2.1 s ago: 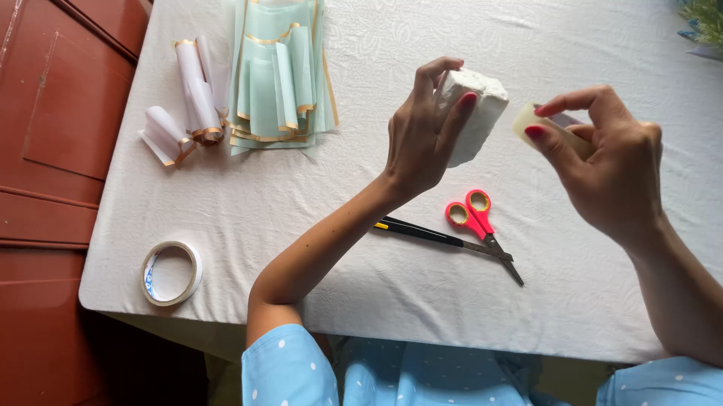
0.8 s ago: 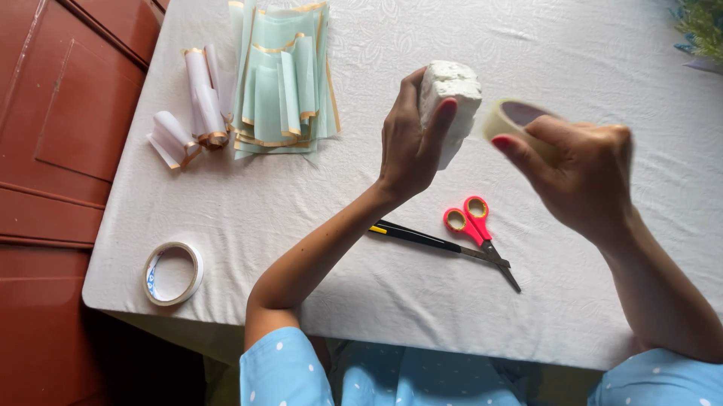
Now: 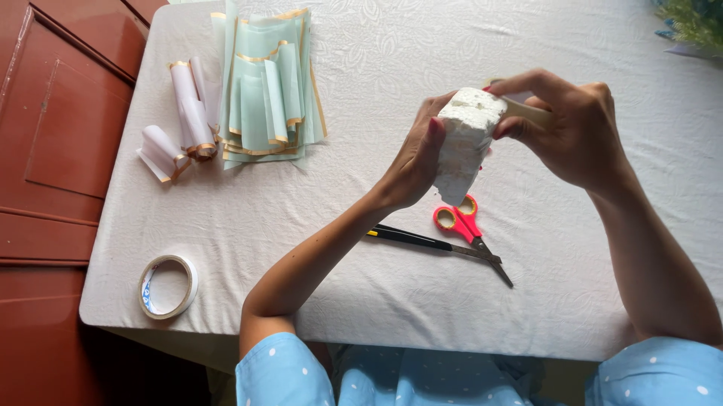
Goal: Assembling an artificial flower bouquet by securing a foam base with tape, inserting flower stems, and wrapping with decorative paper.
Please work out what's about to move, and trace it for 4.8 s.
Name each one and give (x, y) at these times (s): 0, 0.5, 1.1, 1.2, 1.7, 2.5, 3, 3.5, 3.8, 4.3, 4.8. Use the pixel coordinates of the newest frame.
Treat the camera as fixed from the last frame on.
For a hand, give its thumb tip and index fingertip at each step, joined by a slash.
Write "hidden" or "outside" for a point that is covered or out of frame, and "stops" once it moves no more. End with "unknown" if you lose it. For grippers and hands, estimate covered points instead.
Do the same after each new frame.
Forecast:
white foam block: (467, 141) (452, 113) (464, 143) (466, 142) (471, 127) (471, 129) (469, 126) (439, 111) (461, 132) (466, 143) (466, 148)
clear tape roll: (522, 109) (519, 114) (539, 112) (542, 112) (544, 113) (560, 111) (549, 116) (531, 125) (566, 104) (557, 111) (556, 111)
left hand: (436, 118)/(469, 94) (458, 118)/(436, 95) (440, 108)/(469, 116) (445, 109)/(474, 112) (448, 105)/(430, 66) (498, 156)/(472, 99) (493, 157)/(482, 91) (465, 136)/(441, 58) (479, 152)/(473, 74) (474, 159)/(484, 80) (470, 163)/(497, 88)
right hand: (495, 130)/(494, 95) (468, 134)/(492, 79) (506, 111)/(513, 94) (510, 121)/(505, 95) (500, 121)/(516, 86) (524, 113)/(526, 87) (504, 121)/(511, 89) (520, 132)/(535, 128) (531, 113)/(568, 105) (521, 113)/(543, 110) (510, 118)/(525, 113)

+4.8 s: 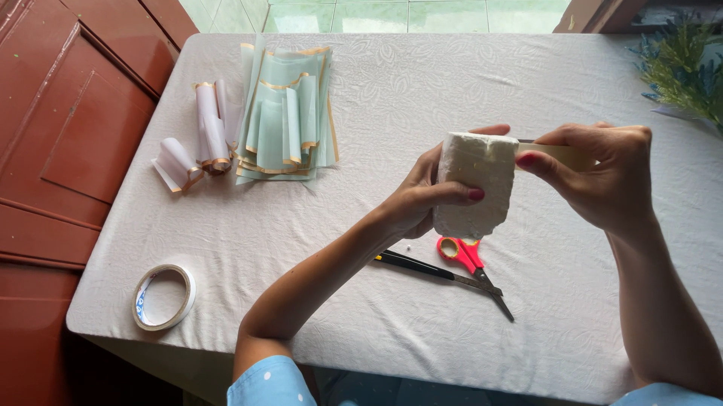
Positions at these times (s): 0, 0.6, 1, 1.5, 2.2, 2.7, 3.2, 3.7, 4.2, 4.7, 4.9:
white foam block: (476, 183) (417, 169) (440, 202) (454, 211) (447, 205) (449, 177) (472, 172) (474, 187) (473, 160) (469, 180) (471, 182)
clear tape roll: (557, 157) (471, 177) (471, 177) (456, 150) (485, 161) (517, 171) (533, 164) (534, 165) (518, 164) (536, 160) (536, 162)
red-handled scissors: (476, 267) (476, 267) (474, 271) (586, 260) (549, 185) hidden hidden hidden hidden (546, 190) (546, 190)
left hand: (479, 196)/(504, 131) (429, 133)/(412, 153) (443, 168)/(424, 160) (447, 190)/(440, 150) (457, 203)/(451, 133) (454, 165)/(439, 119) (454, 144)/(467, 165) (449, 151)/(489, 170) (496, 197)/(450, 124) (460, 161)/(478, 159) (454, 159)/(490, 164)
right hand: (515, 159)/(529, 156) (481, 226)/(479, 223) (468, 261)/(437, 285) (555, 252)/(526, 249) (540, 192)/(559, 182) (503, 182)/(509, 182) (514, 158)/(528, 180) (504, 165)/(509, 182) (492, 170)/(513, 178) (519, 163)/(538, 176) (514, 163)/(530, 177)

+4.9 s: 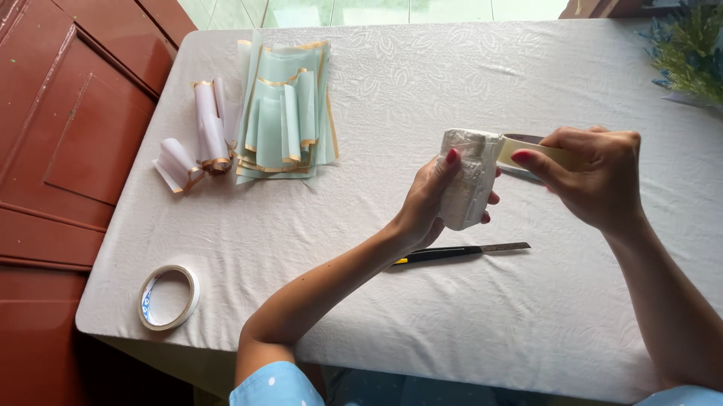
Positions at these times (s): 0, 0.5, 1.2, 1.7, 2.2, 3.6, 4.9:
white foam block: (469, 178) (473, 180) (460, 217) (474, 215) stops
clear tape roll: (538, 155) (538, 157) (489, 170) (494, 156) (460, 146) (471, 146) (425, 110)
red-handled scissors: (551, 182) (551, 182) (551, 182) (555, 185) (565, 204) (497, 192) (543, 152)
left hand: (453, 153)/(492, 156) (454, 153)/(456, 158) (458, 186)/(459, 147) (514, 170)/(493, 168) (466, 156)/(459, 155) (470, 169)/(466, 163) (436, 134)/(426, 122)
right hand: (516, 156)/(533, 169) (503, 155)/(507, 163) (599, 209)/(571, 191) (588, 197)/(568, 176) (586, 228)/(570, 201) (511, 211)/(500, 195) (557, 176)/(540, 146)

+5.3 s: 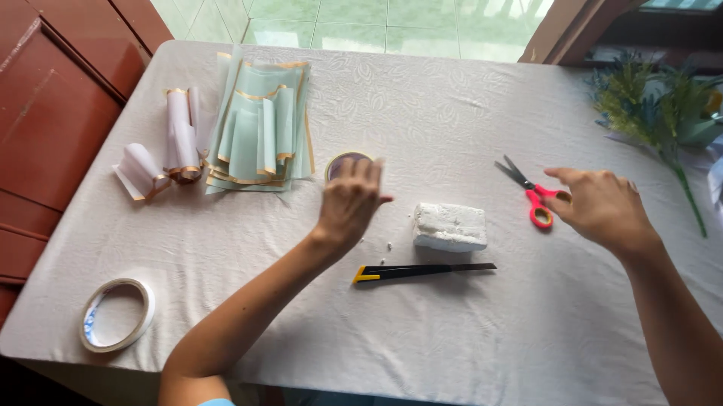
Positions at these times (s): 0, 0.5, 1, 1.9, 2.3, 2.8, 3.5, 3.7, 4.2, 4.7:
white foam block: (450, 227) (468, 221) (467, 228) (452, 230) (430, 226) (412, 209) (440, 227) (440, 230) (439, 228) (433, 227)
artificial flower bunch: (650, 113) (650, 113) (650, 113) (650, 113) (650, 113) (646, 112) (629, 96) (566, 90) (493, 97) (477, 102)
left hand: (392, 201)/(376, 160) (447, 248)/(447, 215) (436, 232)/(444, 193) (455, 278)/(449, 177) (457, 263)/(447, 201) (427, 238)/(398, 159) (459, 263)/(447, 208) (458, 265)/(448, 216) (459, 260)/(445, 216) (452, 250)/(442, 211)
right hand: (541, 198)/(545, 170) (463, 244)/(472, 196) (459, 247)/(477, 205) (450, 269)/(468, 209) (433, 274)/(441, 213) (668, 180)/(703, 165) (567, 144)/(589, 117) (518, 139)/(529, 122) (461, 156)/(470, 142) (449, 164)/(450, 152)

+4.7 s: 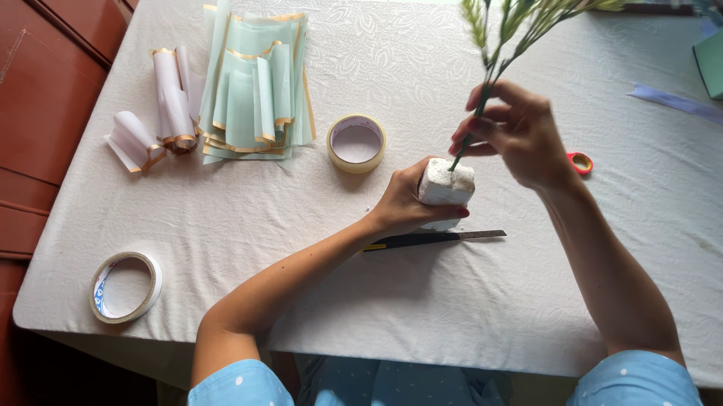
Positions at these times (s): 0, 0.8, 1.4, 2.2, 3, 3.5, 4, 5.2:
white foam block: (447, 189) (465, 202) (464, 208) (458, 207) (458, 205) (459, 206) (457, 207) (452, 211)
artificial flower bunch: (508, 39) (551, 52) (640, 20) (596, 13) (578, 15) (579, 16) outside (535, 20)
left hand: (464, 214)/(454, 174) (479, 218)/(472, 187) (475, 237)/(475, 186) (476, 228)/(466, 185) (474, 226)/(466, 183) (477, 224)/(467, 184) (475, 223)/(465, 184) (472, 210)/(456, 193)
right hand: (463, 121)/(465, 108) (508, 99)/(506, 89) (586, 47)/(599, 47) (547, 75)/(525, 84) (544, 61)/(520, 82) (544, 67)/(519, 75) (494, 96)/(482, 102) (452, 155)/(441, 164)

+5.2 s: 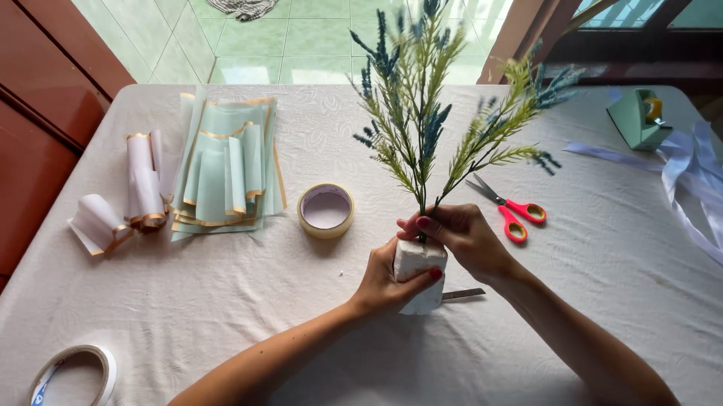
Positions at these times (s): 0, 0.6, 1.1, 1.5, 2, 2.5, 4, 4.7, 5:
white foam block: (420, 274) (425, 275) (422, 275) (422, 275) (422, 277) (421, 278) (381, 218) (412, 260) (420, 275)
artificial flower bunch: (446, 124) (465, 127) (459, 134) (457, 130) (454, 137) (451, 145) (349, 113) (430, 132) (444, 139)
left hand: (439, 272)/(422, 256) (445, 274)/(428, 260) (440, 274)/(425, 259) (440, 273)/(424, 260) (440, 274)/(419, 264) (439, 276)/(422, 262) (397, 206)/(378, 205) (434, 256)/(408, 244) (440, 274)/(417, 263)
right hand: (413, 222)/(403, 231) (428, 202)/(428, 212) (419, 212)/(424, 222) (416, 217)/(423, 230) (416, 215)/(419, 221) (418, 219)/(425, 230) (374, 274)/(401, 196) (442, 193)/(414, 193) (422, 221)/(419, 226)

